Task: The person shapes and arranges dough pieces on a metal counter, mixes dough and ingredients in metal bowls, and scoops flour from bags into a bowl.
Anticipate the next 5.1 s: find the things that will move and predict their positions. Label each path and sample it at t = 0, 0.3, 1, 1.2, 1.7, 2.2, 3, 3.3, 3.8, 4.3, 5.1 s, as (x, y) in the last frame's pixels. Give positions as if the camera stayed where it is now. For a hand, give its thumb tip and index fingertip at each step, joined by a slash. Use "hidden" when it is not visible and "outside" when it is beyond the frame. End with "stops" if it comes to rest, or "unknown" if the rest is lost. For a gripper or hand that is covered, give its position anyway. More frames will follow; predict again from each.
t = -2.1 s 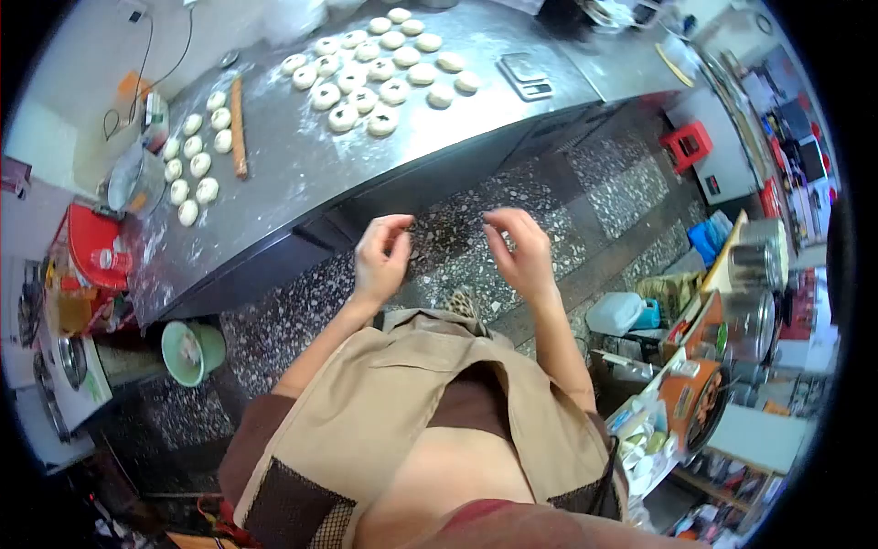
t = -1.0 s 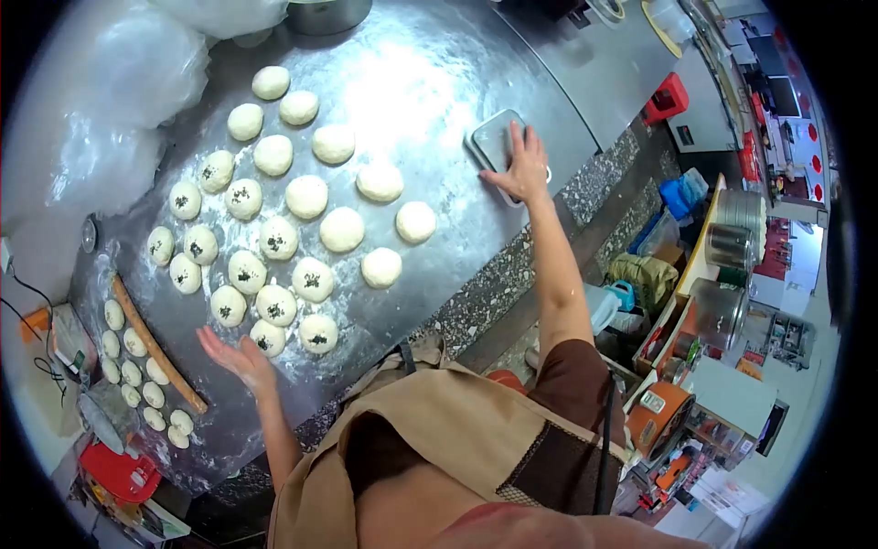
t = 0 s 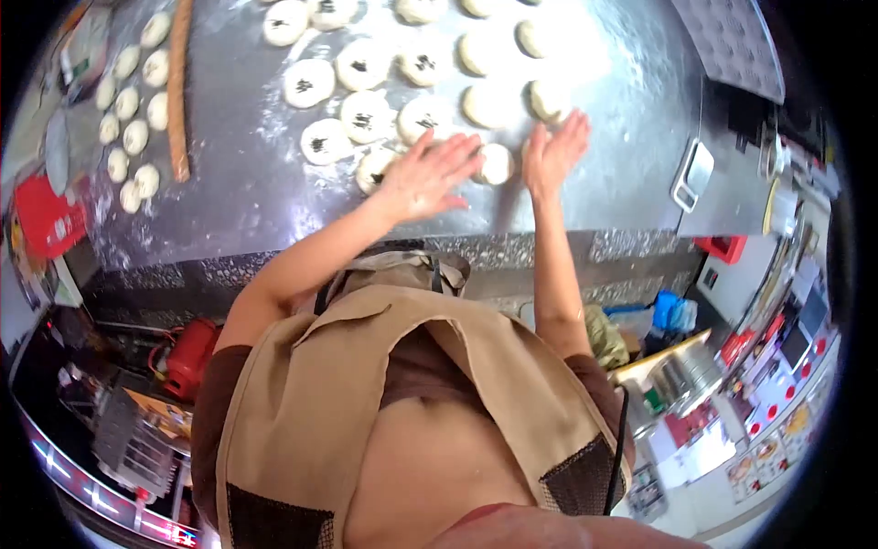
left hand: (459, 199)/(476, 152) (416, 176)/(414, 127) (339, 143)/(303, 112) (370, 86)/(350, 52) (391, 50)/(387, 46) (226, 251)/(222, 249) (441, 261)/(447, 238) (702, 348)/(702, 339) (759, 294)/(749, 313) (766, 297)/(756, 309) (771, 252)/(771, 249)
right hand: (529, 125)/(569, 108) (462, 129)/(498, 94) (409, 132)/(436, 95) (439, 122)/(456, 95) (484, 132)/(500, 107) (412, 169)/(417, 141) (603, 319)/(618, 310) (689, 370)/(690, 355) (736, 343)/(746, 320) (747, 327)/(754, 311) (767, 303)/(768, 298)

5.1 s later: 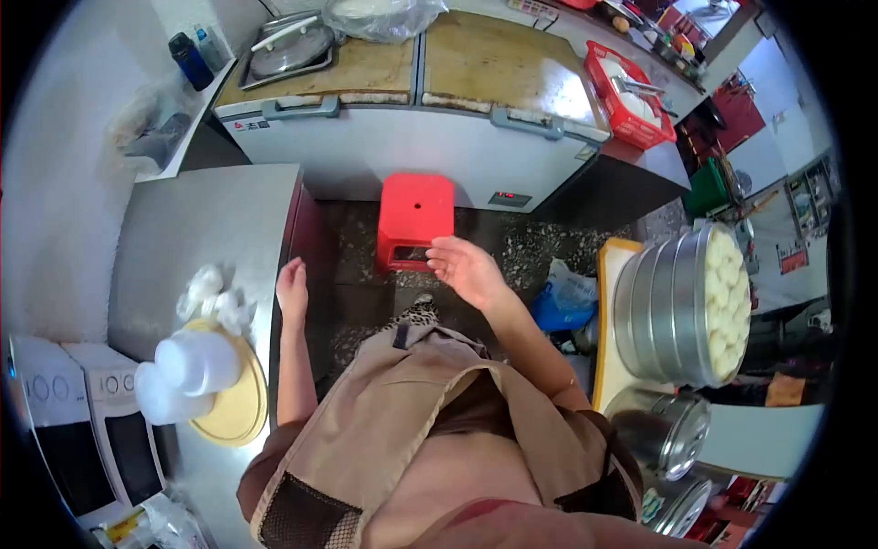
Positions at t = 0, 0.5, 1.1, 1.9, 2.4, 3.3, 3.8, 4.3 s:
clear plastic bag: (384, 16) (384, 16) (392, 6) outside outside outside outside outside
large metal bowl of dough: (370, 11) (370, 11) (381, 4) (435, 32) stops
left hand: (303, 265)/(302, 257) (388, 108)/(387, 103) (403, 16)/(402, 12) outside outside outside (524, 5)/outside outside
right hand: (457, 242)/(438, 245) (500, 127)/(490, 129) (516, 59)/(511, 61) outside outside outside (535, 2)/outside outside

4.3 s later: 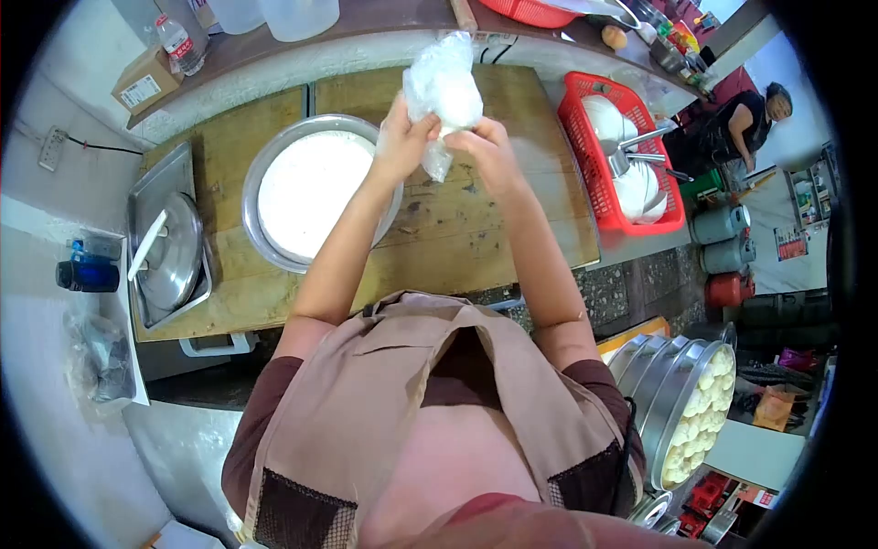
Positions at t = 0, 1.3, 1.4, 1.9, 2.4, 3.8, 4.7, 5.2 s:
clear plastic bag: (443, 93) (456, 114) (454, 121) (475, 131) (478, 153) stops
large metal bowl of dough: (322, 194) (322, 194) (322, 194) (322, 194) (356, 215) (370, 217) (347, 193) (401, 221)
left hand: (433, 116)/(427, 104) (430, 149)/(421, 122) (423, 156)/(420, 130) (330, 178)/(325, 162) (266, 222)/(273, 234) (284, 207)/(292, 213) (293, 171)/(289, 173) (391, 238)/(376, 234)
right hand: (451, 139)/(439, 126) (470, 144)/(441, 119) (462, 157)/(440, 136) (479, 171)/(481, 163) (403, 144)/(410, 122) (402, 221)/(409, 215) (478, 219)/(473, 227) (530, 312)/(518, 319)

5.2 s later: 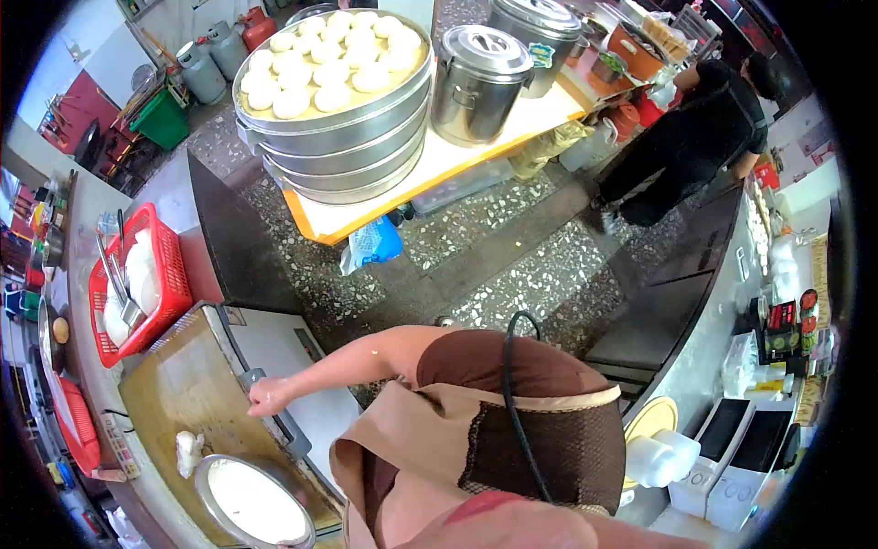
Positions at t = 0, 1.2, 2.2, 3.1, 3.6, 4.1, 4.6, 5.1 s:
large metal bowl of dough: (255, 502) (407, 278) (613, 102) (611, 77) (604, 62) (598, 66) stops
small steel bowl with white granules: hidden hidden (579, 30) (579, 30) (579, 30) (579, 30) (569, 5) (596, 25)
left hand: (264, 515)/(270, 520) (332, 330)/(336, 333) (583, 76)/(580, 77) (592, 81)/(587, 84) (586, 71)/(582, 74) (584, 74)/(580, 76) (585, 72)/(579, 75) (603, 40)/(576, 31)
right hand: (249, 413)/(266, 408) (458, 247)/(462, 252) (648, 122)/(649, 128) (627, 80)/(630, 86) (613, 61)/(616, 66) (580, 44)/(579, 48) (577, 13)/(577, 21) (608, 32)/(610, 39)

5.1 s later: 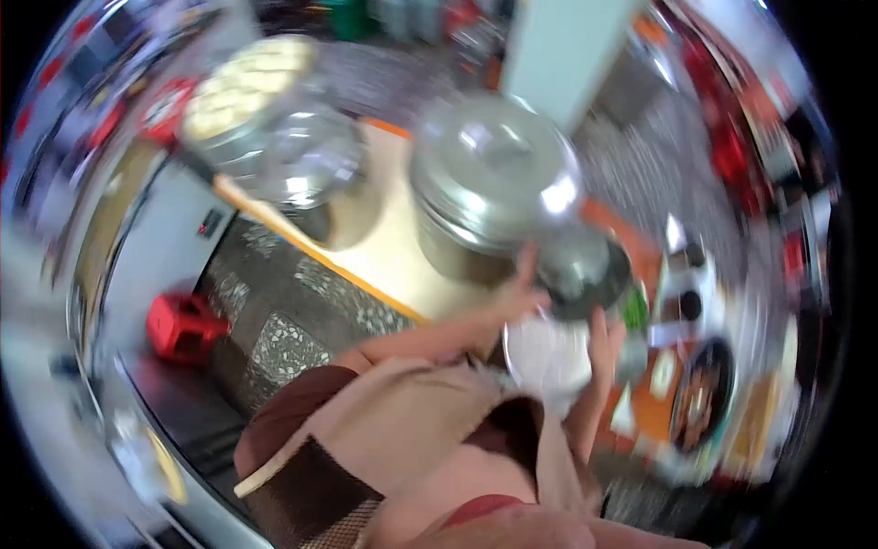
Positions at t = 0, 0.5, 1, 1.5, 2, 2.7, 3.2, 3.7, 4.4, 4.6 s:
small steel bowl with white granules: (579, 272) (606, 287) (613, 308) (606, 325) (614, 325) (588, 200) (591, 207) stops
small metal spoon: hidden (611, 301) (613, 324) (624, 339) (611, 341) (577, 193) hidden hidden (647, 291) hidden
left hand: (547, 304)/(527, 245) (572, 303)/(585, 279) (576, 320)/(589, 279) (573, 330)/(579, 279) (581, 336)/(593, 320) (576, 206)/(572, 200) (547, 303)/(547, 272) (427, 345)/(426, 324) (603, 409)/(612, 403) (596, 388)/(603, 384)
right hand: (599, 309)/(595, 324) (622, 328)/(626, 310) (615, 336)/(619, 332) (631, 358)/(633, 351) (606, 359)/(627, 348) (609, 374)/(615, 362) (571, 362)/(595, 342) (598, 345)/(596, 331) (618, 431)/(612, 408) (619, 429)/(613, 405)

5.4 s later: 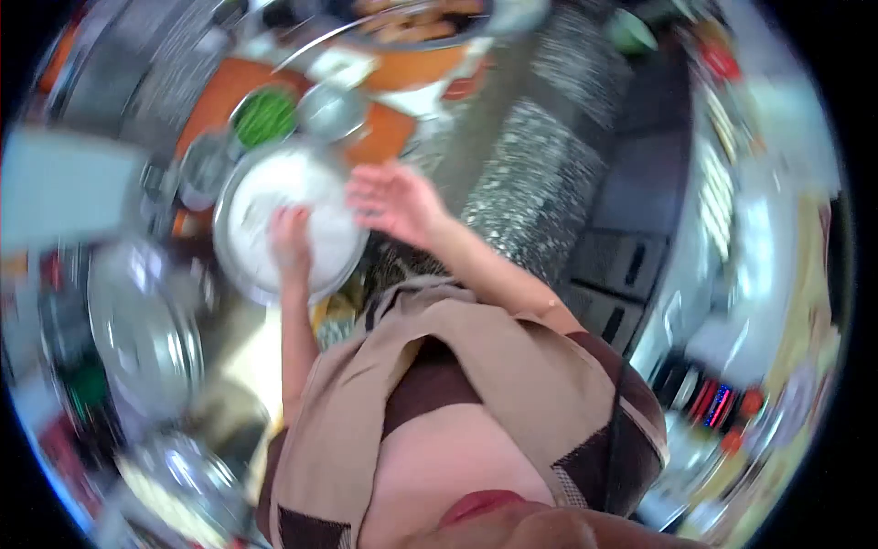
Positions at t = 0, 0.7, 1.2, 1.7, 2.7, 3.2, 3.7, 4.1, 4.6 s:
digital kitchen scale: hidden (711, 311) (667, 311) (665, 353) stops
flour-dusted metal basin: hidden hidden hidden (727, 102) (727, 102) (727, 102) (732, 99) (732, 87) (727, 82)
white plastic dough scraper: hidden hidden hidden hidden hidden (728, 109) (728, 109) (717, 93) (721, 77)
left hand: (305, 217)/(306, 212) (341, 193)/(330, 180) (535, 134)/(532, 129) (668, 69)/(670, 70) (710, 79)/(711, 80) (722, 98)/(718, 90) (724, 90)/(723, 90) (724, 77)/(723, 73) (719, 70)/(718, 72)
right hand: (393, 162)/(360, 172) (625, 192)/(617, 186) (670, 304)/(674, 310) (706, 222)/(712, 230) (716, 103)/(718, 108) (715, 131)/(722, 140) (737, 109)/(739, 109) (716, 89)/(719, 95) (733, 94)/(733, 98)

